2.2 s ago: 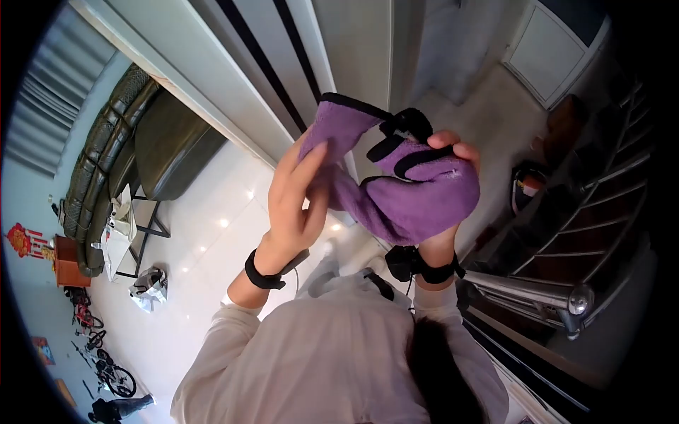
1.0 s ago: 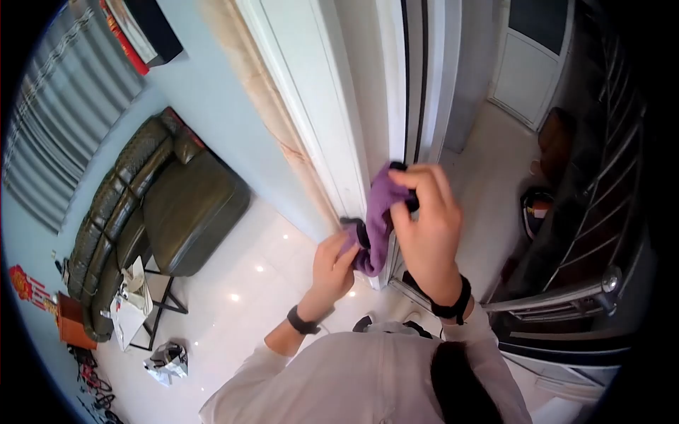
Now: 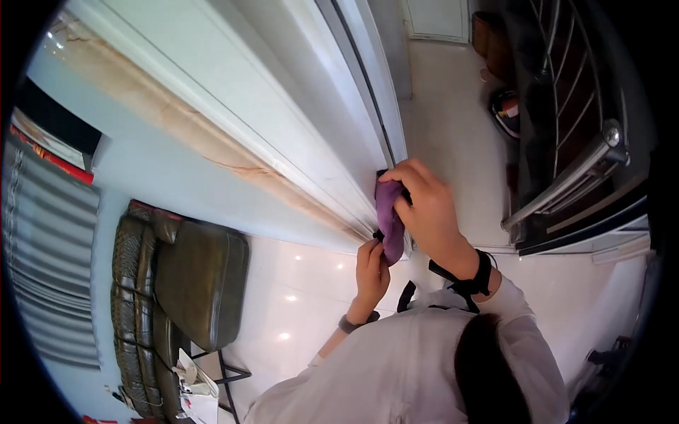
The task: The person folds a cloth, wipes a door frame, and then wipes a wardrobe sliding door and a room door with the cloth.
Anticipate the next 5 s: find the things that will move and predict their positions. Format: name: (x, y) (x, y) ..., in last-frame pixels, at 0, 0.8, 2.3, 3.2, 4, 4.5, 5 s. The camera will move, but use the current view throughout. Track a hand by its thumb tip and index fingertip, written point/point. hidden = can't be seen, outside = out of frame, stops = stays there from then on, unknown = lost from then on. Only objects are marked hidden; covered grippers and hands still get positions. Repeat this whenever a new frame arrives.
purple cloth with black trim: (389, 217) (390, 176) (409, 272) (405, 238) (401, 229) (400, 233) (401, 236)
left hand: (380, 260)/(382, 244) (372, 258)/(362, 237) (376, 306)/(382, 289) (404, 284)/(401, 266) (405, 287)/(407, 269) (385, 285)/(387, 269) (381, 283)/(378, 266)
right hand: (404, 194)/(392, 181) (395, 113)/(379, 88) (430, 243)/(427, 236) (397, 202)/(405, 192) (394, 194)/(402, 176) (400, 202)/(405, 190) (398, 199)/(402, 187)

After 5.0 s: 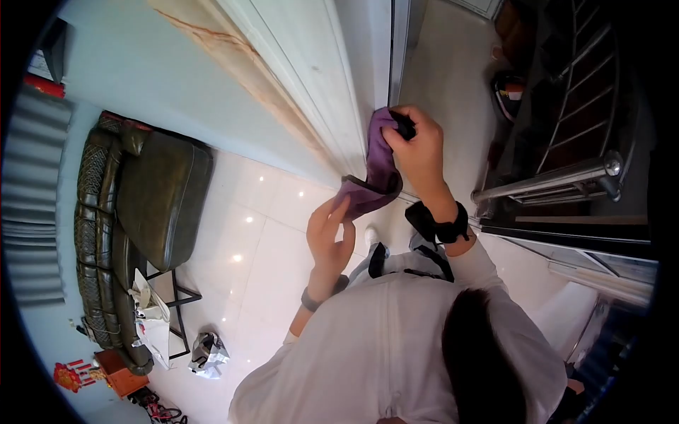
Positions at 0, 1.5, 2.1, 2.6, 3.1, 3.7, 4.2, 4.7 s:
purple cloth with black trim: (379, 170) (374, 159) (376, 155) (375, 169) (377, 181) (373, 170) (368, 164) (368, 171)
left hand: (345, 219)/(347, 198) (358, 171)/(356, 163) (355, 168)/(353, 164) (358, 176)/(357, 175) (363, 187)/(363, 184) (353, 170)/(351, 168) stops
right hand: (385, 128)/(393, 116) (379, 130)/(390, 120) (383, 131)/(392, 116) (381, 155)/(388, 144) (382, 168)/(385, 160) (377, 157)/(388, 141) (381, 153)/(386, 142) (382, 165)/(381, 154)

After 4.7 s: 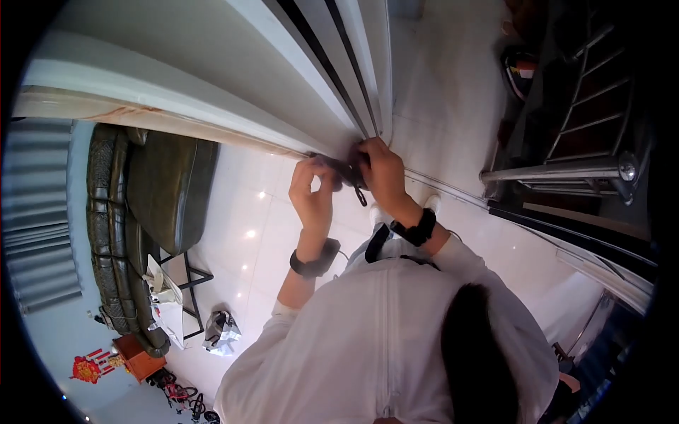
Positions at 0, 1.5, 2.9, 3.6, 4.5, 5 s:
purple cloth with black trim: (346, 170) (359, 137) (334, 34) (347, 52) (336, 44) (314, 2)
left hand: (326, 172)/(326, 172) (352, 160)/(349, 142) (359, 97)/(309, 17) (363, 106)/(333, 41) (347, 101)/(307, 25) (343, 96)/outside
right hand: (363, 160)/(361, 149) (361, 128)/(359, 107) (363, 52)/outside (373, 60)/outside (366, 67)/outside (357, 53)/outside

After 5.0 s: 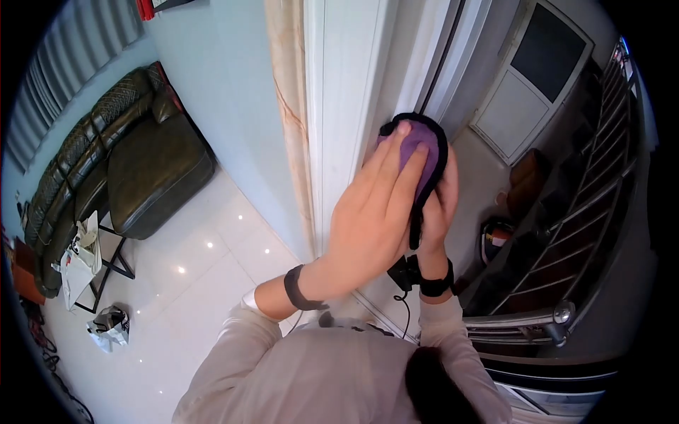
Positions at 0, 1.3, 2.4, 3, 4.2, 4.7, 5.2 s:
purple cloth with black trim: (418, 155) (406, 177) (414, 166) (419, 155) (430, 122) (438, 111) (423, 137)
left hand: (403, 197)/(416, 150) (396, 211)/(406, 170) (401, 203)/(413, 161) (404, 197)/(417, 151) (416, 179)/(427, 118) (423, 173)/(433, 108) (414, 188)/(422, 129)
right hand: (419, 184)/(430, 134) (409, 196)/(418, 151) (414, 190)/(425, 143) (421, 182)/(431, 132) (441, 160)/(447, 102) (446, 154)/(456, 93) (430, 177)/(438, 116)

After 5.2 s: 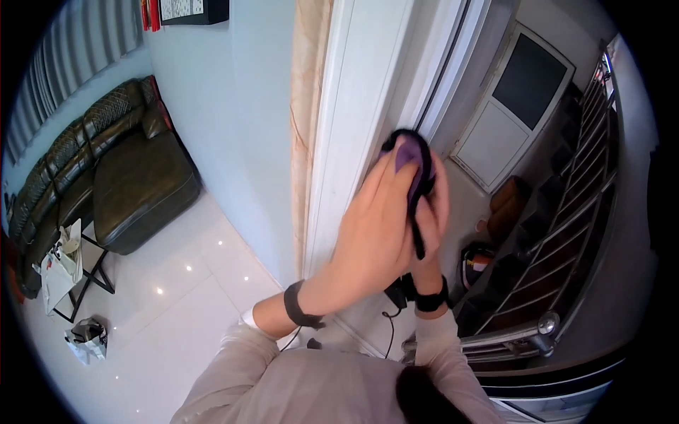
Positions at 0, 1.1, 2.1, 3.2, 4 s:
purple cloth with black trim: (412, 165) (404, 175) (373, 156) (448, 296) (472, 239)
left hand: (404, 208)/(412, 159) (402, 217)/(404, 168) (362, 216)/(336, 171) (439, 306)/(446, 300) (462, 241)/(468, 223)
right hand: (418, 198)/(424, 148) (408, 209)/(416, 160) (363, 181)/(401, 121) (446, 304)/(451, 282) (474, 235)/(475, 229)

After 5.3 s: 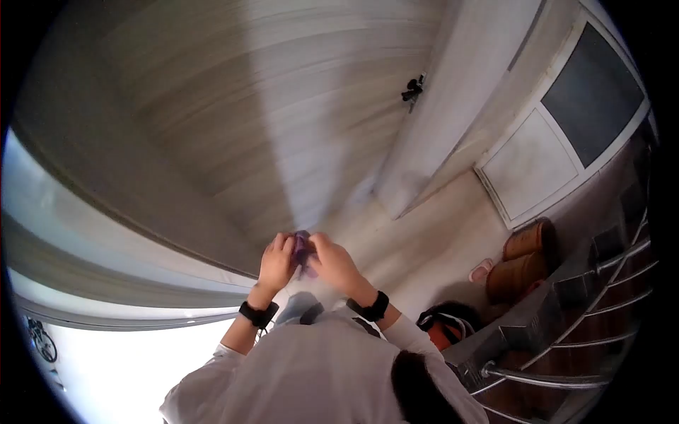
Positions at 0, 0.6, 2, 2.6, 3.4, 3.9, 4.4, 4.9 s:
purple cloth with black trim: (302, 250) (354, 143) (388, 86) (361, 111) (365, 111) (368, 104) (371, 107) (413, 98)
grey wood-grain door: (292, 117) (292, 117) (306, 115) (305, 121) (297, 123) (298, 121) (294, 120) (302, 114)
left hand: (295, 256)/(295, 239) (338, 158)/(331, 139) (383, 100)/(379, 95) (358, 125)/(352, 118) (358, 124)/(356, 111) (359, 116)/(357, 101) (366, 111)/(363, 101) (407, 94)/(406, 88)
right hand: (311, 255)/(314, 241) (367, 157)/(371, 143) (387, 88)/(394, 82) (368, 118)/(366, 101) (371, 115)/(367, 101) (373, 108)/(369, 94) (377, 110)/(373, 99) (416, 102)/(416, 90)

